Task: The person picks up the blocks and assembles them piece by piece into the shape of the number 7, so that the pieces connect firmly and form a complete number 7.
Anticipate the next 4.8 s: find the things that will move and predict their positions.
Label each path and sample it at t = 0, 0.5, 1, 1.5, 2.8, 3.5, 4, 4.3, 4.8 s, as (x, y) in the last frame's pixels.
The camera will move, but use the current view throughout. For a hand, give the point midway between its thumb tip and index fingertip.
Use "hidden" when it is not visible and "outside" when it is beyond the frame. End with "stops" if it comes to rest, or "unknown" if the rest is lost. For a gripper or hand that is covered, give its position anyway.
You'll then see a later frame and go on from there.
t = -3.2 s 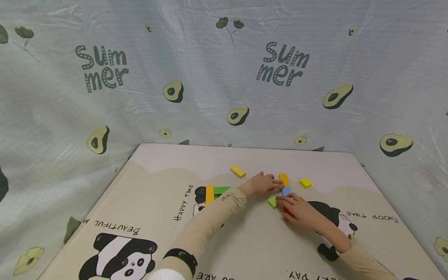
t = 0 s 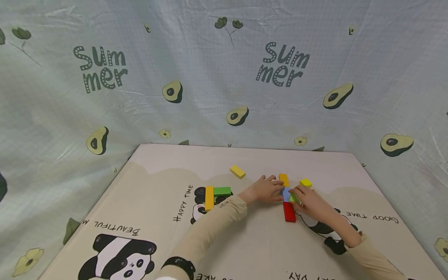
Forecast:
small light green block: (295, 198) (298, 191) (300, 182) (298, 175) (284, 169) stops
right hand: (288, 199) (293, 191) (294, 182) (292, 176) (279, 169) (277, 170) stops

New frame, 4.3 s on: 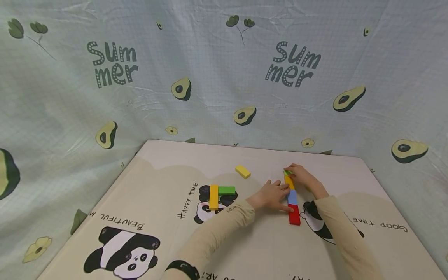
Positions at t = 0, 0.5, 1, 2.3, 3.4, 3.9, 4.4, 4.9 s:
left hand: (289, 200) (289, 200) (291, 206) (263, 204) (220, 195) (213, 198) stops
right hand: (283, 173) (285, 175) (285, 177) (286, 187) stops

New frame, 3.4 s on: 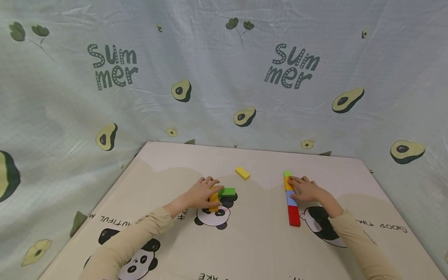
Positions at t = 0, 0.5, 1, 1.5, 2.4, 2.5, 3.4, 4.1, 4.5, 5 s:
long orange-yellow block: (214, 200) (214, 199) (214, 199) (214, 197) (247, 217) (252, 220) (291, 244) (298, 243) stops
left hand: (220, 197) (213, 199) (211, 200) (212, 197) (243, 218) (248, 221) (286, 247) (294, 245) stops

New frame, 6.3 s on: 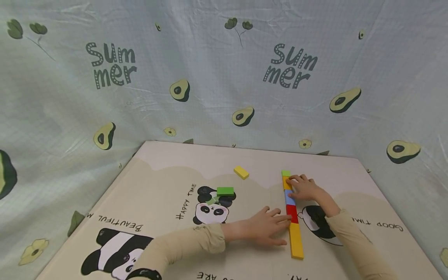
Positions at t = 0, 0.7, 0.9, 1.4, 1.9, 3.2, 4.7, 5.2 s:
green rectangular block: (225, 191) (225, 191) (225, 191) (226, 193) (226, 191) (228, 191) (256, 182) (269, 176)
left hand: (286, 233) (257, 207) (248, 200) (227, 194) (223, 194) (226, 192) (253, 183) (265, 176)

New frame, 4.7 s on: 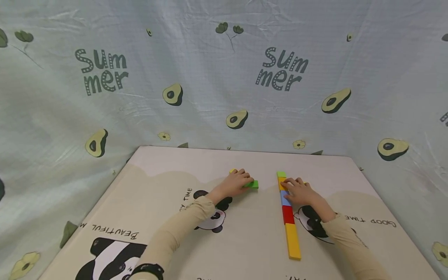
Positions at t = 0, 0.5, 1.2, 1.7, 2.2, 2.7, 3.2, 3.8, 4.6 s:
green rectangular block: (251, 184) (264, 178) (273, 178) (271, 178) (271, 177) stops
left hand: (249, 185) (260, 178) (269, 176) (266, 183) (263, 183) (263, 181) (263, 180) (263, 180) (268, 183)

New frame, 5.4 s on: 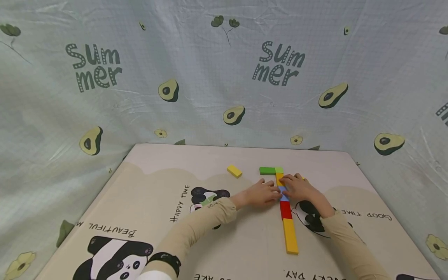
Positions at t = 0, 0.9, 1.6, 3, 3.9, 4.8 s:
small yellow square block: hidden (302, 181) (301, 182) (278, 171) (255, 167) (254, 171)
left hand: (276, 199) (278, 204) (277, 206) stops
right hand: (278, 186) (296, 182) (297, 183) (275, 172) (253, 169) (250, 172)

